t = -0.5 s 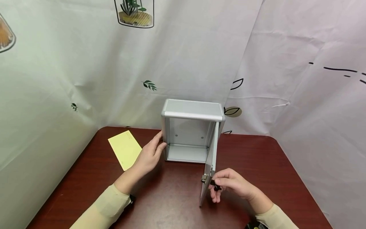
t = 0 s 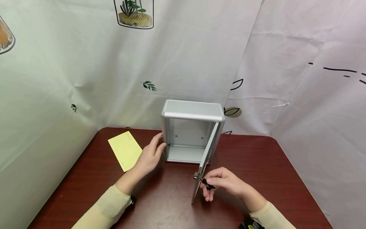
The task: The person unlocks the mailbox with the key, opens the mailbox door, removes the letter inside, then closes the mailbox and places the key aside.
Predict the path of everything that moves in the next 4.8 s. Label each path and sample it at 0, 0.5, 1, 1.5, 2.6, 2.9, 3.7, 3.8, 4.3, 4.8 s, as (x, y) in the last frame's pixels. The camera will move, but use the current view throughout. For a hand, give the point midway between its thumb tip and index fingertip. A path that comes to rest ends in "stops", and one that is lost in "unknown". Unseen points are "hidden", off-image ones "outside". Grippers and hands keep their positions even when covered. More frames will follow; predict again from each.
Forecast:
silver mailbox door with red characters: (206, 162) (202, 160) (198, 157) (193, 152) (192, 144) (192, 143) stops
bunch of black-headed keys: (207, 183) (199, 181) (193, 176) (183, 168) (178, 156) (178, 154) (177, 151) stops
right hand: (202, 188) (195, 185) (187, 180) (176, 171) (170, 157) (169, 155) (169, 151) stops

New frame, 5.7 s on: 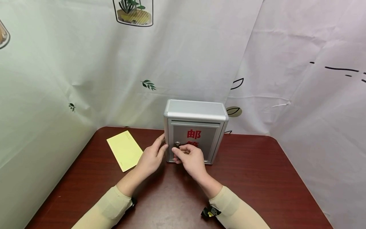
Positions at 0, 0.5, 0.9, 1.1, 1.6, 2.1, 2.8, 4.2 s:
bunch of black-headed keys: (177, 148) (178, 147) (178, 148) (178, 148) (178, 149) (175, 153) (178, 177) (190, 187)
right hand: (171, 150) (172, 151) (172, 152) (172, 152) (173, 151) (169, 156) (169, 177) (187, 187)

